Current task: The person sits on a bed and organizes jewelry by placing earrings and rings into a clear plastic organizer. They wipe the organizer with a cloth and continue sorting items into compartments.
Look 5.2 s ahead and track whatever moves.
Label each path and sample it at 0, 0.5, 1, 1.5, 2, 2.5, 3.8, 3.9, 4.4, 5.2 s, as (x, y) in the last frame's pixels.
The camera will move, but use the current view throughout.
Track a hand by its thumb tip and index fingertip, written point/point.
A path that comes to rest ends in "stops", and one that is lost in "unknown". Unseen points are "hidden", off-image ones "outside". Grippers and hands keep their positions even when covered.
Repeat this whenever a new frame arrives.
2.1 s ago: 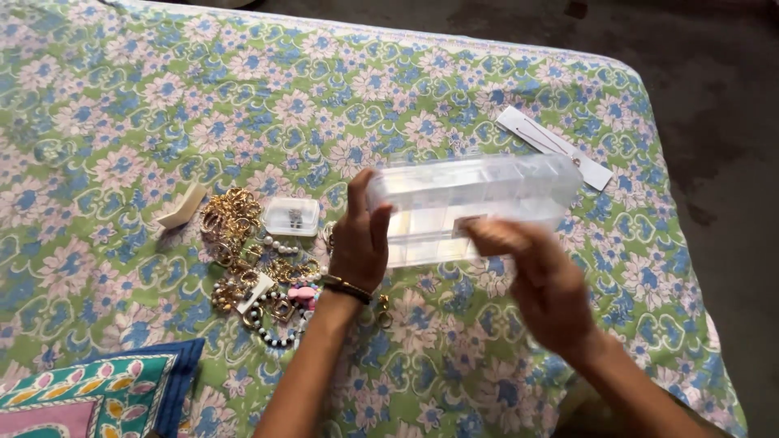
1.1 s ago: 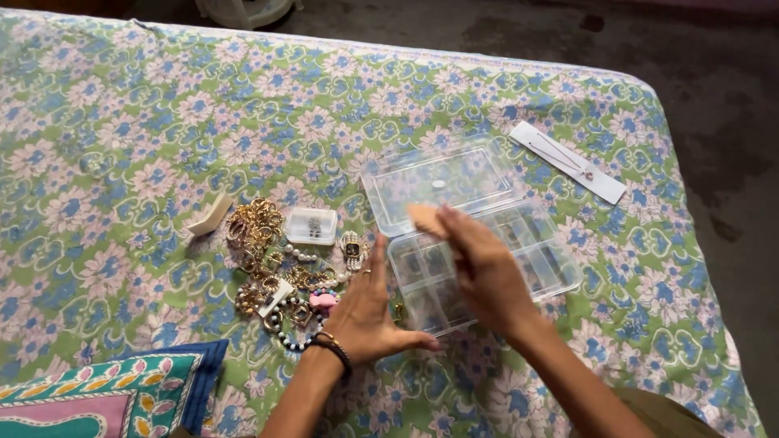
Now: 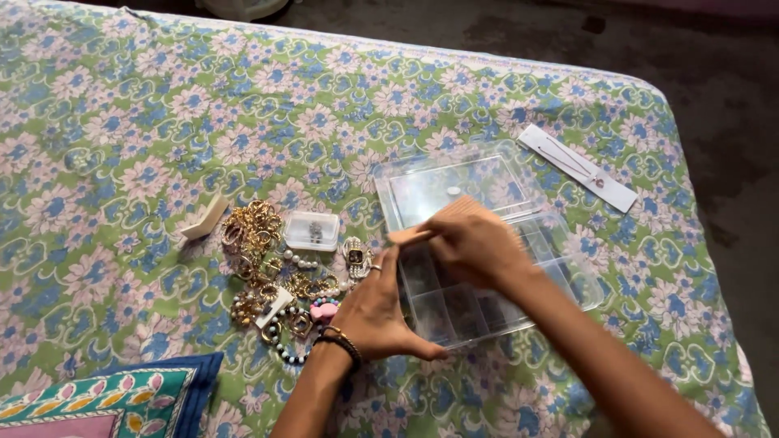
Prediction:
clear plastic compartment organizer: (487, 241) (490, 242) (489, 241) (489, 237) (487, 238) (490, 234) (471, 286) (470, 289) (487, 283) (482, 282)
orange ribbed cloth: (453, 221) (500, 204) (483, 203) (508, 174) (426, 179) (635, 122) (553, 270) (547, 262) (459, 287) (576, 271)
left hand: (441, 361)/(392, 243) (441, 360)/(403, 239) (437, 359)/(403, 238) (435, 355)/(408, 233) (434, 271)/(369, 206) (405, 217)/(398, 194) (378, 267)/(373, 241) (379, 269)/(374, 243) (386, 277)/(371, 243) (390, 269)/(381, 231)
right hand: (436, 237)/(426, 232) (468, 216)/(468, 194) (487, 228)/(458, 206) (472, 179)/(482, 148) (437, 207)/(412, 188) (656, 121)/(639, 99) (500, 268)/(523, 228) (488, 240)/(521, 208) (396, 287)/(412, 239) (565, 275)/(536, 233)

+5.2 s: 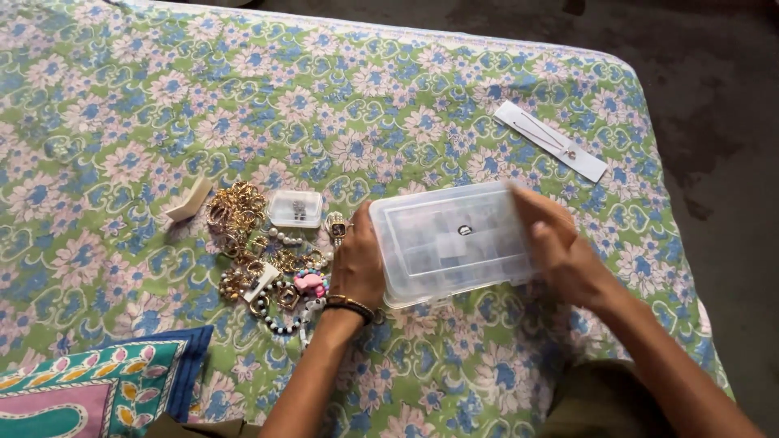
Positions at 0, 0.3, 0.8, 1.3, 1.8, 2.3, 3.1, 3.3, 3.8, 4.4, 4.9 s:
clear plastic compartment organizer: (460, 243) (453, 231) (484, 233) (477, 231) (466, 227) (455, 248) (448, 239) (451, 230) (452, 212) (459, 207) (451, 206)
orange ribbed cloth: (536, 219) (546, 163) (451, 192) (459, 173) (602, 181) (555, 162) stops
left hand: (374, 234)/(365, 200) (372, 223)/(372, 188) (390, 241)/(394, 213) (387, 240)/(398, 216) (377, 233)/(376, 204) (362, 222)/(346, 188) (358, 216)/(343, 195) (364, 214)/(356, 202) (373, 216)/(367, 202) (364, 202)/(368, 198) (337, 216)/(331, 213)
right hand: (532, 230)/(507, 195) (494, 164)/(483, 156) (389, 204)/(393, 223) (444, 168)/(441, 195) (579, 133)/(570, 157) (516, 228)/(504, 169) (526, 233)/(520, 193) (524, 195)/(518, 185) (524, 186)/(542, 178) (531, 180)/(529, 174) (524, 174)/(529, 173)

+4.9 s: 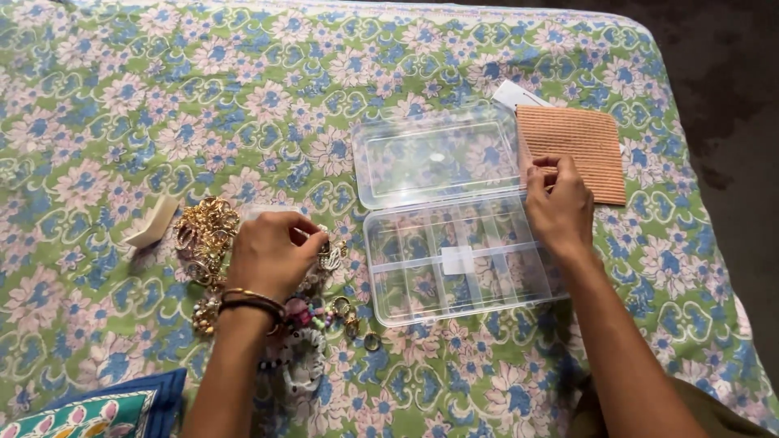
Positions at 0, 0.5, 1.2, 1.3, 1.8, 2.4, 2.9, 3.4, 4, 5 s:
pearl-band wristwatch: (329, 253) (339, 249) (382, 209) (384, 210) (386, 224) (391, 227) (395, 241) (385, 250) hidden hidden
small clear earring box: (268, 212) (268, 212) (268, 212) (268, 212) (268, 212) (268, 212) (268, 212) (268, 212) (268, 212) (282, 227)
left hand: (324, 233)/(317, 229) (346, 251)/(318, 261) (388, 214)/(390, 210) (387, 212)/(390, 204) (393, 230)/(395, 237) (395, 232)/(401, 222) (364, 226)/(366, 218) (372, 240)/(367, 242) (371, 248)/(364, 263) (255, 223)/(250, 213)
right hand: (534, 169)/(539, 166) (484, 183)/(492, 165) (410, 202)/(395, 192) (405, 203)/(386, 202) (400, 220)/(389, 209) (391, 225)/(386, 218) (397, 228)/(391, 219) (378, 241)/(386, 235) (381, 242)/(388, 249) (362, 246)/(350, 244)

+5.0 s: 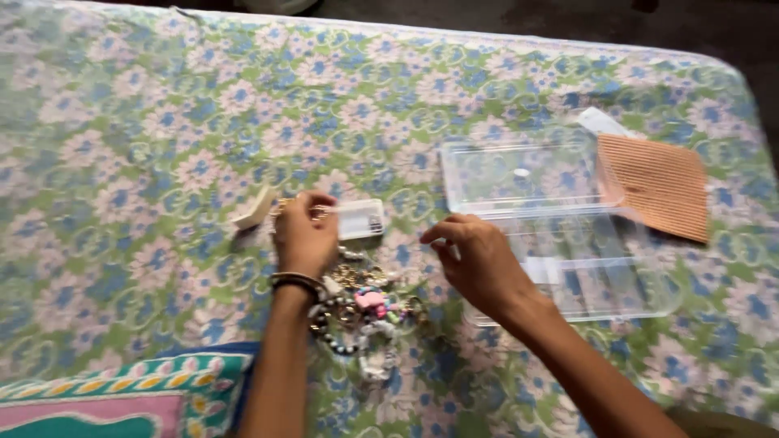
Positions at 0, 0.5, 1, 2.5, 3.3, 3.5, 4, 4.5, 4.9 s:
orange ribbed cloth: (655, 185) (655, 185) (655, 185) (665, 166) (722, 107) (661, 96) (531, 211) (562, 199) (526, 213)
small clear earring box: (358, 219) (396, 224) (400, 225) (492, 211) (499, 211) (500, 208) (493, 214) (487, 221) (492, 212)
left hand: (334, 212)/(331, 203) (391, 247)/(373, 208) (400, 250)/(388, 211) (493, 234)/(474, 195) (506, 232)/(483, 194) (505, 233)/(480, 198) (462, 225)/(450, 203) (502, 235)/(491, 193) (456, 209)/(457, 186)
right hand: (437, 245)/(425, 241) (413, 248)/(412, 192) (515, 178)/(518, 158) (634, 153)/(645, 133) (704, 140)/(716, 130) (642, 109)/(595, 109) (518, 249)/(481, 194) (549, 238)/(541, 171) (509, 251)/(481, 196)

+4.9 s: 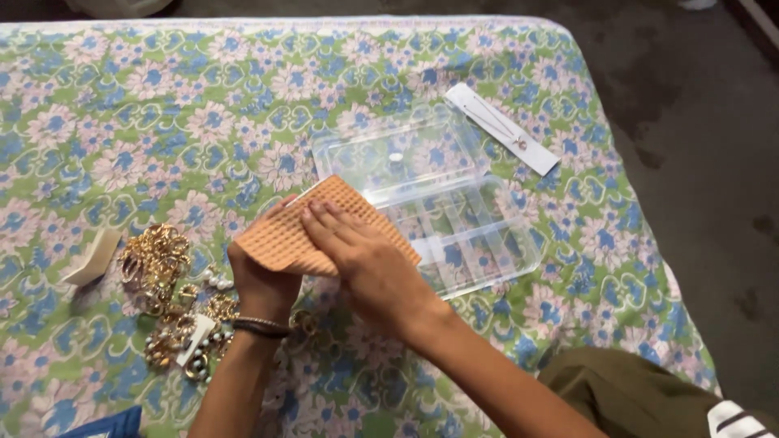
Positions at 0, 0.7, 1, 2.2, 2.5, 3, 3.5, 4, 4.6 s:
orange ribbed cloth: (323, 229) (381, 199) (371, 222) (380, 208) (521, 139) (535, 143) (525, 144) (523, 148) (524, 169)
small clear earring box: (328, 223) (334, 206) (332, 209) (332, 206) (333, 228) (354, 233) (360, 224) (362, 222) (312, 228)
left hand: (297, 226)/(295, 201) (339, 230)/(317, 191) (342, 232)/(319, 189) (342, 233)/(307, 194) (340, 249)/(318, 211) (360, 258)/(332, 222) (366, 250)/(339, 212) (368, 249)/(343, 209) (313, 252)/(291, 211)
right hand: (352, 260)/(309, 210) (374, 200)/(362, 203) (363, 206)/(351, 210) (361, 197)/(366, 205) (527, 119)/(500, 113) (538, 138)/(536, 132) (519, 143)/(519, 145) (499, 167)/(605, 127) (326, 248)/(308, 195)

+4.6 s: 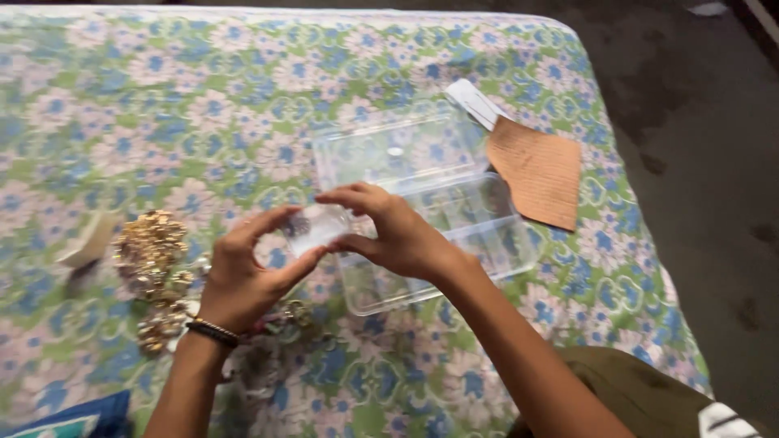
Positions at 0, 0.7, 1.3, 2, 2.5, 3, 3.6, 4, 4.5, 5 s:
small clear earring box: (316, 229) (295, 266) (298, 273) (292, 261) (293, 257) (291, 257) (284, 256) (285, 258) (289, 260) (292, 262)
metal ring: hidden hidden hidden hidden (294, 313) (294, 313) (294, 313) (294, 313) (293, 302) (292, 290)
left hand: (316, 253)/(295, 210) (295, 291)/(286, 246) (294, 300)/(293, 252) (298, 286)/(295, 245) (260, 279)/(260, 263) (293, 282)/(296, 225) (261, 233)/(267, 217) (256, 219)/(252, 218) (263, 222)/(261, 219) (269, 228)/(265, 222)
right hand: (330, 250)/(312, 195) (311, 294)/(299, 238) (306, 301)/(307, 248) (313, 278)/(299, 233) (317, 263)/(297, 223) (306, 263)/(294, 220) (301, 277)/(294, 186) (301, 275)/(296, 205) (285, 294)/(288, 290) (307, 335)/(290, 315)

